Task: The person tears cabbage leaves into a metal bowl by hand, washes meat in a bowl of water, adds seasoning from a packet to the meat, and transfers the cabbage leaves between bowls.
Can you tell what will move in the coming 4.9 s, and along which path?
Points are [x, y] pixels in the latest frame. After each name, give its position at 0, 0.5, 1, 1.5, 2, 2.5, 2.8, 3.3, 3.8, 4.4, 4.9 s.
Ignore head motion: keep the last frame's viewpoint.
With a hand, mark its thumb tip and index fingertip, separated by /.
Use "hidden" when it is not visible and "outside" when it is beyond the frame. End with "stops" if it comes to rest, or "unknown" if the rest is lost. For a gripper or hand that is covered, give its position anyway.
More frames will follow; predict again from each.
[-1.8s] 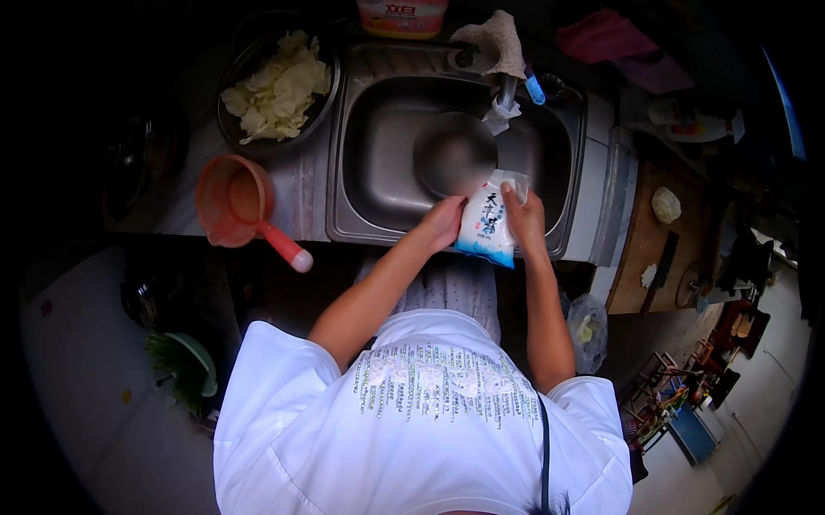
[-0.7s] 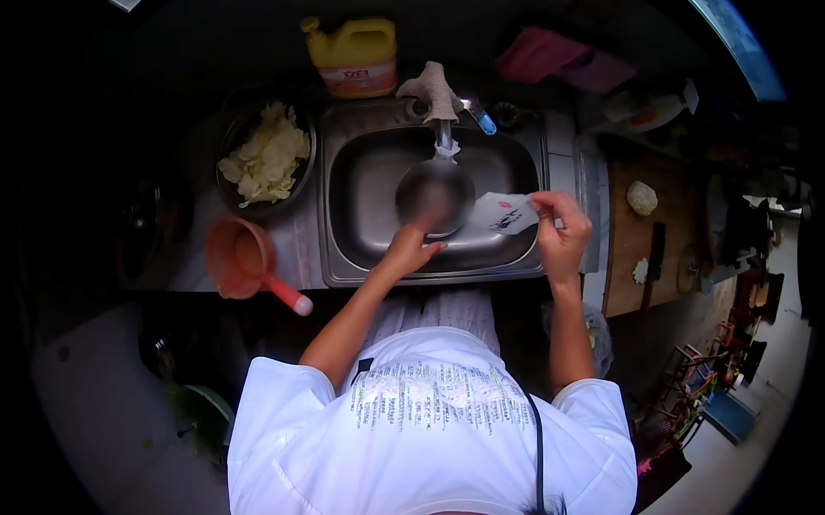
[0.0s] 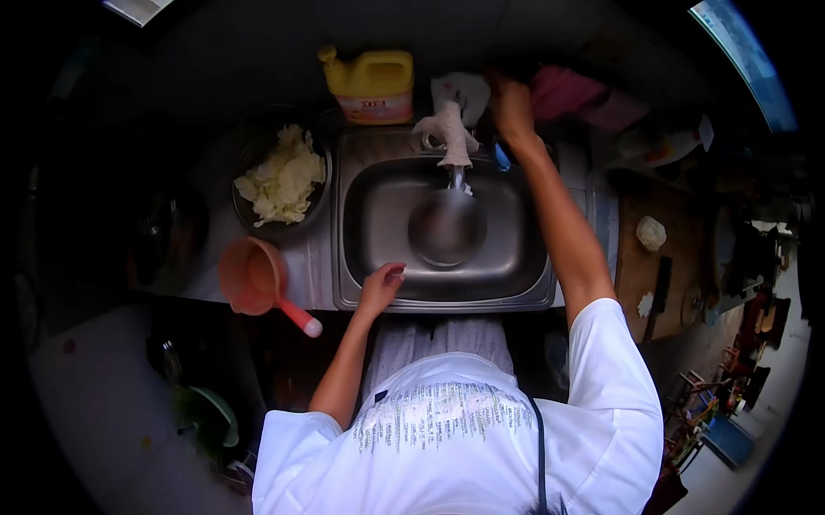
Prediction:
small steel bowl with meat: [447, 228] [447, 228] [443, 229] [433, 237] [365, 338] [271, 425] [234, 418] [222, 384] [230, 363] stops
left hand: [401, 278]/[402, 266] [398, 269]/[398, 262] [373, 293]/[374, 285] [361, 311]/[363, 300] [324, 415]/[322, 404] [366, 461]/[366, 457] [362, 472]/[362, 468] [333, 477]/[333, 473] [338, 470]/[338, 465] [309, 450]/[310, 447] [267, 417]/[267, 416]
right hand: [495, 87]/[487, 75] [483, 239]/[483, 236] [470, 241]/[470, 236] [472, 249]/[470, 249] [424, 328]/[420, 322] [297, 412]/[298, 407] [249, 405]/[251, 403] [230, 372]/[231, 371] [237, 354]/[238, 351] [249, 367]/[245, 365] [397, 357]/[397, 359]

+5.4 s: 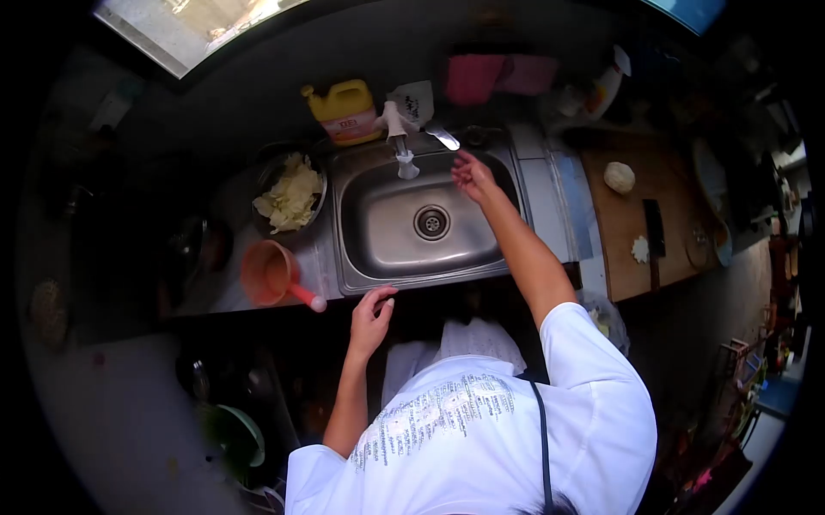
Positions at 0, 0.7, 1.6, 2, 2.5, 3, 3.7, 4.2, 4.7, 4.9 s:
orange plastic water scoop: [271, 273] [271, 273] [271, 273] [271, 273] [271, 273] [271, 273] [271, 273] [271, 273] [242, 268] [218, 274]
left hand: [390, 303]/[393, 292] [392, 218]/[399, 218] [420, 237]/[425, 224] [413, 225]/[420, 218] [399, 232]/[402, 230] [403, 234]/[403, 219] [321, 226]/[311, 208] [284, 264]/[274, 259] [270, 273]/[254, 265] [264, 237]/[238, 221]
right hand: [459, 172]/[457, 153] [396, 185]/[397, 180] [455, 236]/[452, 211] [446, 227]/[443, 210] [438, 231]/[440, 231] [432, 236]/[425, 221] [403, 231]/[393, 220] [340, 231]/[340, 225] [316, 210]/[317, 213] [317, 213]/[319, 217]

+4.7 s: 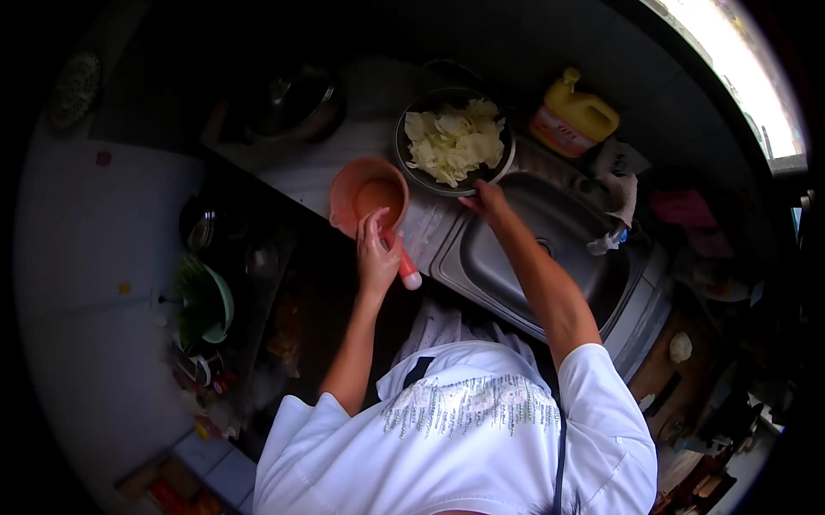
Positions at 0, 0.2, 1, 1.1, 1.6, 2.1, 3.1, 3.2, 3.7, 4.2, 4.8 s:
large steel bowl: [454, 142] [464, 149] [583, 306] [595, 307] [622, 329] [591, 319] [503, 250] [507, 248] [517, 256] [523, 257] [528, 258]
orange plastic water scoop: [369, 200] [345, 202] [397, 211] [430, 213] [531, 239] [486, 222] [406, 194] stops
torn cabbage leaves: [454, 142] [464, 149] [584, 306] [595, 307] [622, 329] [591, 320] [504, 252] [507, 252] [535, 273] [439, 197] [420, 215]
left hand: [402, 233]/[389, 211] [441, 206]/[424, 163] [432, 306]/[423, 279] [458, 314]/[448, 286] [517, 311]/[512, 283] [478, 321]/[467, 292] [527, 282]/[539, 219] [528, 283]/[545, 230] [525, 262]/[532, 242] [441, 199]/[432, 171] [435, 211]/[433, 179]
right hand: [474, 182]/[468, 182] [489, 202]/[482, 201] [593, 353]/[585, 349] [602, 357]/[594, 353] [622, 371]/[615, 369] [599, 361]/[592, 358] [527, 306]/[521, 300] [530, 304]/[523, 298] [542, 305]/[534, 302] [547, 310]/[538, 305] [548, 313]/[539, 310]

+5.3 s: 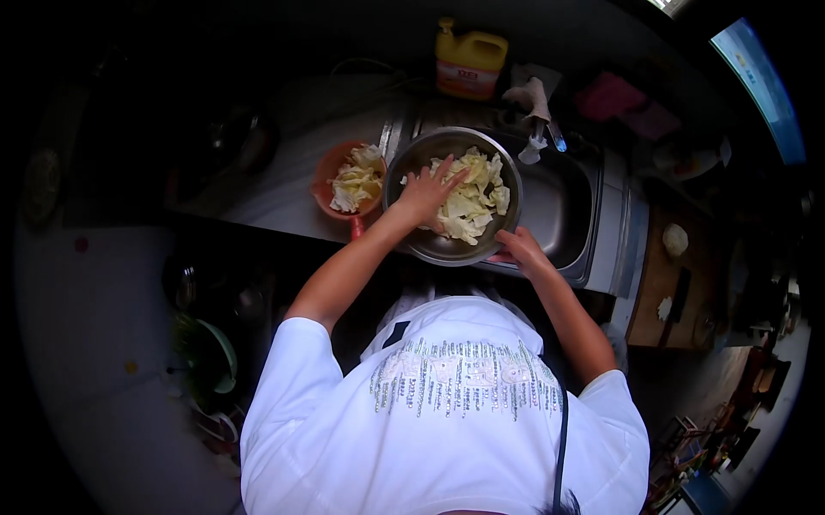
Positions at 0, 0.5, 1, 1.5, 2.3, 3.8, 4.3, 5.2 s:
left hand: [437, 227]/[470, 173] [443, 209]/[459, 183] [372, 193]/[372, 162] [364, 176]/[332, 153] [465, 223]/[484, 167] [340, 181]/[316, 162] [391, 197]/[394, 163] [448, 233]/[457, 213]

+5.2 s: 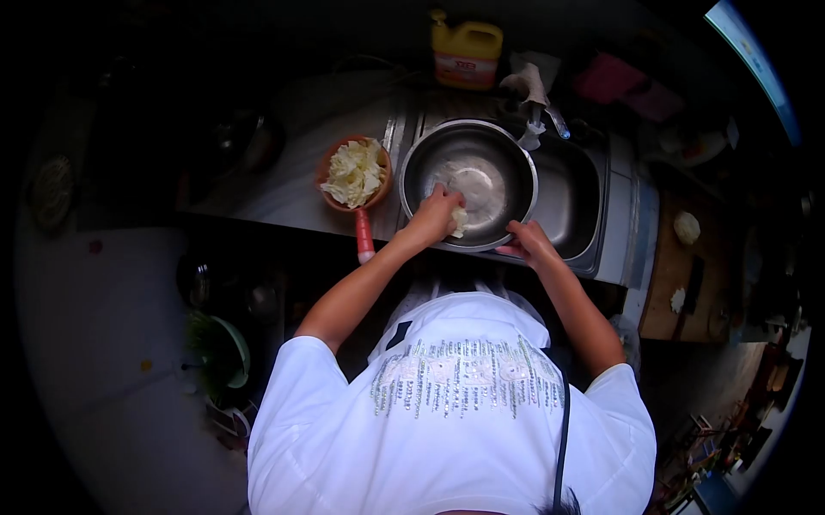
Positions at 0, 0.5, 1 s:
large steel bowl: [468, 184] [494, 187] [549, 194]
left hand: [451, 224]/[459, 203] [369, 150]/[363, 138] [371, 147]/[360, 129]
right hand: [508, 224]/[501, 227] [527, 228]/[521, 233] [572, 233]/[575, 232]

